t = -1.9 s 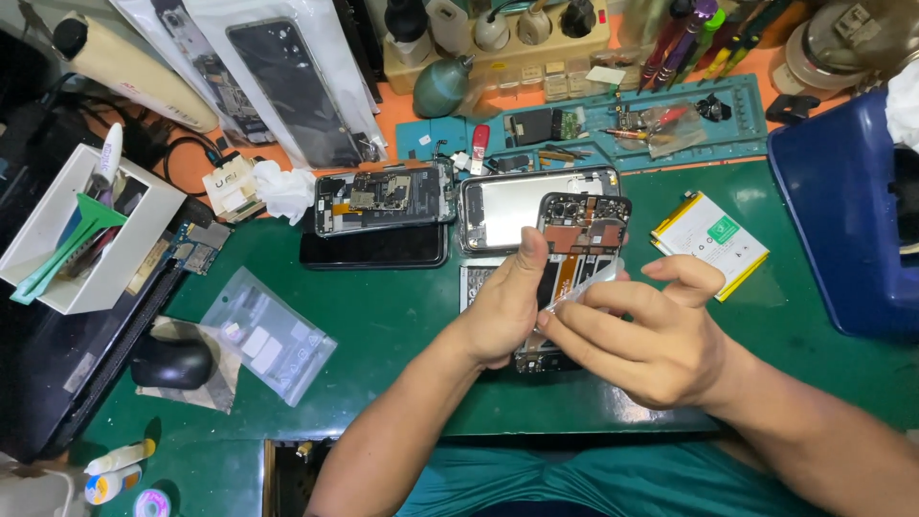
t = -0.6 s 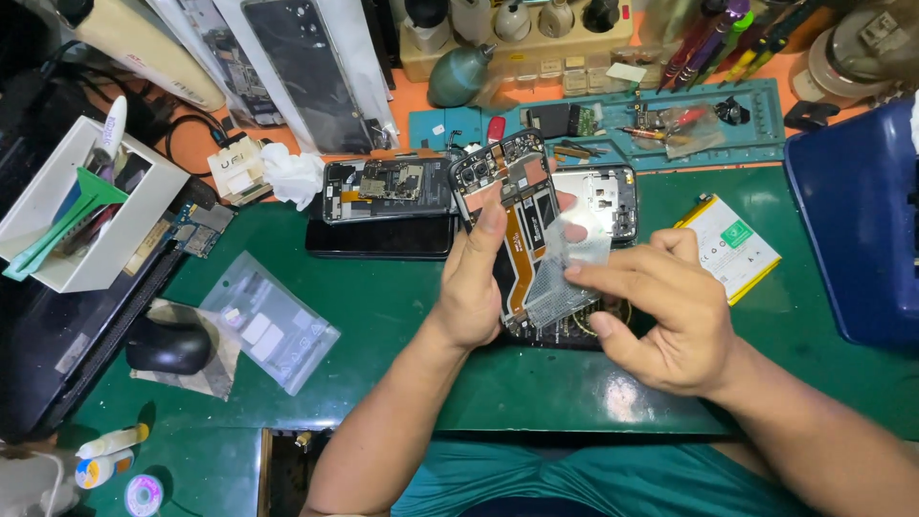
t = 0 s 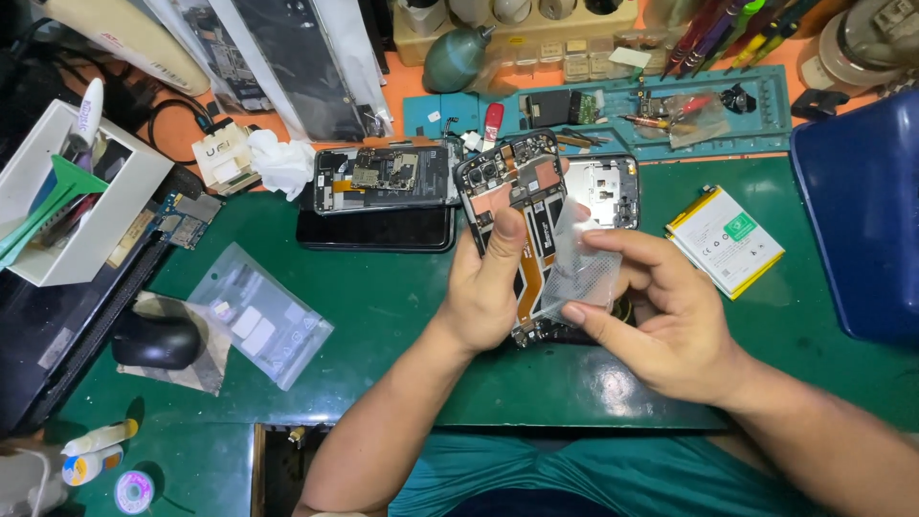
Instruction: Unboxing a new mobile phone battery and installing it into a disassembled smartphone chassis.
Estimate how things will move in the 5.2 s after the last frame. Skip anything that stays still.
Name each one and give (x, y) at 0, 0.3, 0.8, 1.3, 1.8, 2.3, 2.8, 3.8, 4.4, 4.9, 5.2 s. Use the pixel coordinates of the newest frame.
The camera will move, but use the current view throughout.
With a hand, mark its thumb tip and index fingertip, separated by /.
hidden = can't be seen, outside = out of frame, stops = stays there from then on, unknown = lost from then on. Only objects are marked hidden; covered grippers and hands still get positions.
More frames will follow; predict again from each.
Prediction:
phone chassis with orange flex cable: (531, 237) (539, 247) (529, 230) (534, 229) (539, 236) (529, 243) (522, 241) (574, 299) (553, 307) stops
translucent plastic battery film: (577, 277) (586, 280) (579, 264) (588, 256) (599, 265) (607, 269) (680, 209) (782, 140) (595, 238) (594, 272) (568, 271)
left hand: (513, 214)/(574, 204) (515, 223)/(578, 193) (541, 227)/(579, 200) (566, 241)/(570, 207) (570, 243)/(583, 224) (556, 238)/(569, 177) (536, 239)/(558, 176) (558, 348)/(605, 249) (569, 243)/(560, 170) (567, 251)/(537, 154) (551, 221)/(504, 139)
right hand: (572, 315)/(589, 237) (590, 317)/(606, 215) (602, 293)/(613, 201) (588, 283)/(605, 277) (602, 289)/(631, 302) (618, 298)/(611, 286) (679, 253)/(686, 251) (758, 185)/(777, 185) (623, 251)/(646, 257) (651, 250)/(637, 263) (597, 289)/(610, 279)

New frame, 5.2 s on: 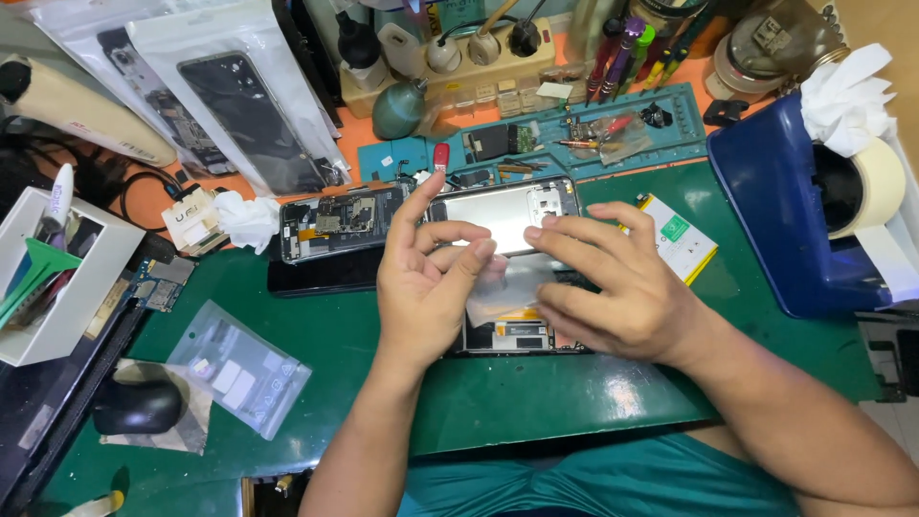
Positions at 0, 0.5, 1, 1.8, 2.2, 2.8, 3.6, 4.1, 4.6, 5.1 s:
translucent plastic battery film: (508, 290) (522, 290) (486, 234) (476, 225) (493, 231) (472, 241) hidden hidden hidden hidden
white battery with yellow edges and green sticker: (676, 238) (676, 238) (676, 238) (636, 329) (628, 353) stops
white OPPO battery with yellow edges: hidden hidden hidden (657, 245) (652, 248) (537, 272) (528, 242) stops
left hand: (486, 247)/(438, 179) (534, 308)/(483, 183) (466, 235)/(425, 219) (461, 232)/(454, 206) (476, 243)/(445, 196) (484, 251)/(437, 190) (480, 245)/(430, 175) stops
right hand: (535, 303)/(546, 293) (552, 276)/(555, 246) (632, 201)/(637, 179) (640, 367)/(669, 304) (655, 282)/(693, 217) (544, 276)/(525, 244) (529, 234)/(518, 219) stops

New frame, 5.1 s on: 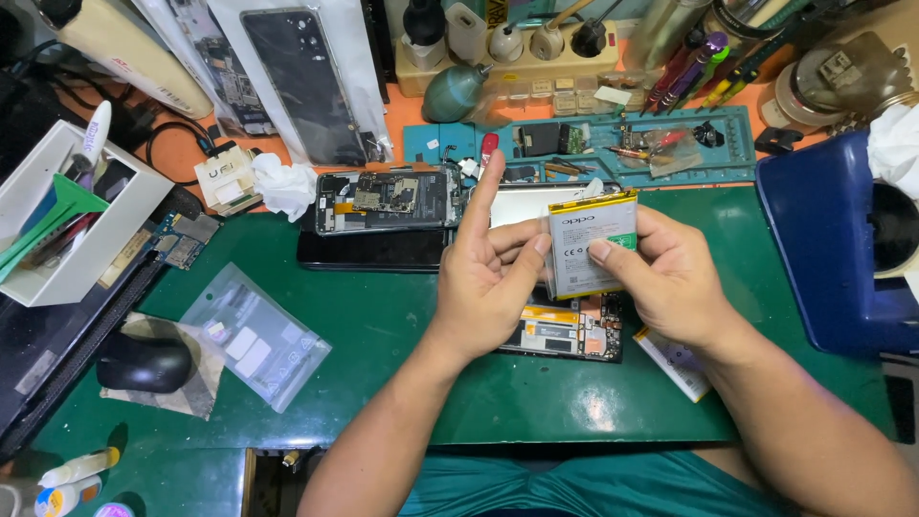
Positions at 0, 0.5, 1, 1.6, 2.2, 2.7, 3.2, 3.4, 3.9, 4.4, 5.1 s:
white OPPO battery with yellow edges: (593, 246) (592, 245) (591, 245) (572, 258) (544, 271) (547, 261) (557, 277) (554, 270) (550, 262) (538, 248) (553, 259)
left hand: (547, 244)/(497, 160) (551, 247)/(502, 161) (547, 245)/(492, 155) (564, 252)/(498, 164) (528, 232)/(506, 154) (514, 228)/(497, 158) (532, 243)/(504, 161) (530, 238)/(496, 159) (528, 231)/(476, 151) (517, 225)/(458, 148) (572, 266)/(566, 235)
right hand: (593, 238)/(580, 223) (590, 239)/(577, 223) (590, 240)/(577, 224) (573, 255)/(560, 241) (564, 302)/(588, 259) (593, 272)/(593, 263) (593, 270)/(593, 276) (596, 261)/(592, 270) (592, 260)/(587, 263) (597, 247)/(578, 231) (594, 249)/(584, 246)

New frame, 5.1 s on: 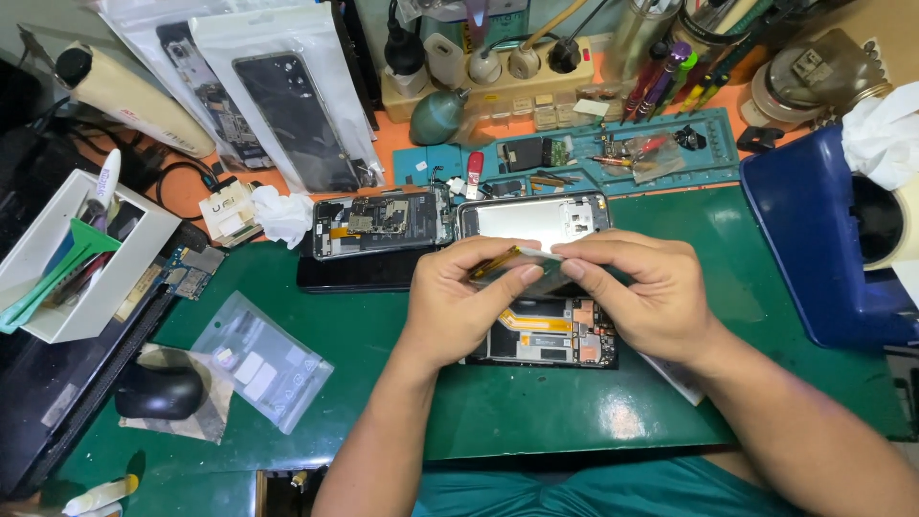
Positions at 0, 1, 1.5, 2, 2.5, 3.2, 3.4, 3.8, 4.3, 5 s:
white OPPO battery with yellow edges: (528, 271) (548, 285) (554, 281) (555, 294) (561, 250) (532, 292) (539, 291) (547, 275) (553, 271) (557, 275)
left hand: (547, 277)/(540, 247) (535, 280)/(529, 238) (536, 272)/(545, 265) (541, 284)/(546, 269) (531, 260)/(524, 250) (534, 263)/(539, 254) (533, 270)/(531, 246) (540, 279)/(543, 263) (513, 309)/(537, 298) (555, 326)/(577, 304)
right hand: (567, 260)/(558, 257) (583, 277)/(577, 257) (577, 300)/(564, 224) (574, 263)/(563, 263) (586, 242)/(586, 254) (551, 290)/(545, 288) (562, 290)/(553, 285) (569, 280)/(562, 269) (599, 284)/(621, 215) (601, 263)/(585, 262)

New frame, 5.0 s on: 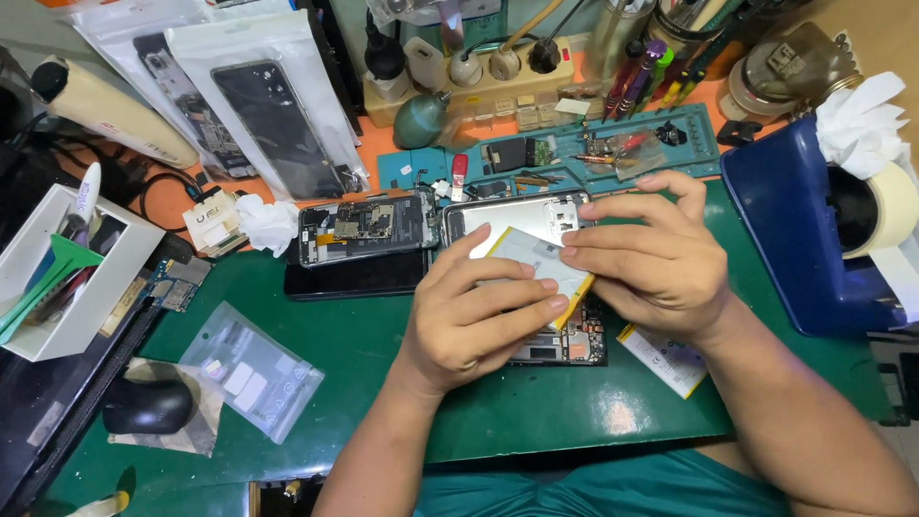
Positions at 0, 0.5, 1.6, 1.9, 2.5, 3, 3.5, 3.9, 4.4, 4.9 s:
white OPPO battery with yellow edges: (538, 274) (556, 271) (685, 197) (676, 222) stops
small clear plastic pouch: (253, 372) (253, 372) (253, 372) (253, 372) (253, 372) (253, 372) (253, 372) (247, 385) (207, 361) (216, 353)
left hand: (538, 326)/(560, 303) (534, 290)/(522, 255) (500, 260)/(481, 220) (556, 335)/(545, 286) (493, 246)/(492, 243) (534, 276)/(533, 273) (500, 257)/(497, 258) (401, 422)/(323, 393) (347, 403)/(315, 370) (538, 231)/(538, 229)
right hand: (583, 261)/(567, 261) (581, 262)/(587, 249) (708, 191)/(698, 158) (693, 216)/(693, 175) (611, 207)/(627, 194) (604, 213)/(610, 215) (598, 219)/(600, 225) (588, 239)/(584, 233) (620, 195)/(619, 193) (614, 206)/(617, 210)

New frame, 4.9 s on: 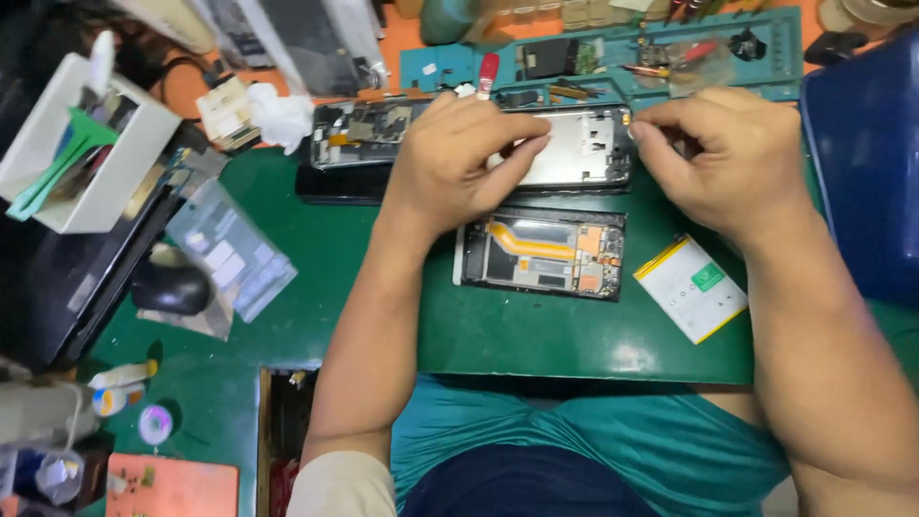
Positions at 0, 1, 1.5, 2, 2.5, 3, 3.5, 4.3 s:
phone chassis with orange flex cable: (543, 254) (564, 248) (564, 229) (527, 159) (526, 138) (526, 133) (532, 96) (548, 101)
white battery with yellow edges and green sticker: (692, 289) (683, 282) (691, 293) (816, 19) (751, 8) (722, 58) (580, 165) (566, 165)
left hand: (541, 136)/(541, 134) (531, 298)/(576, 209) (544, 285)/(570, 181) (556, 191)/(527, 114) (522, 132)/(501, 72) (522, 134)/(498, 73) (463, 110)/(513, 78) (441, 121)/(524, 84)
right hand: (640, 119)/(643, 125) (668, 334)/(721, 253) (702, 311)/(720, 294) (770, 49)/(902, 6) (753, 39)/(776, 13) (736, 75)/(762, 24) (597, 172)/(609, 134) (581, 169)/(590, 134)

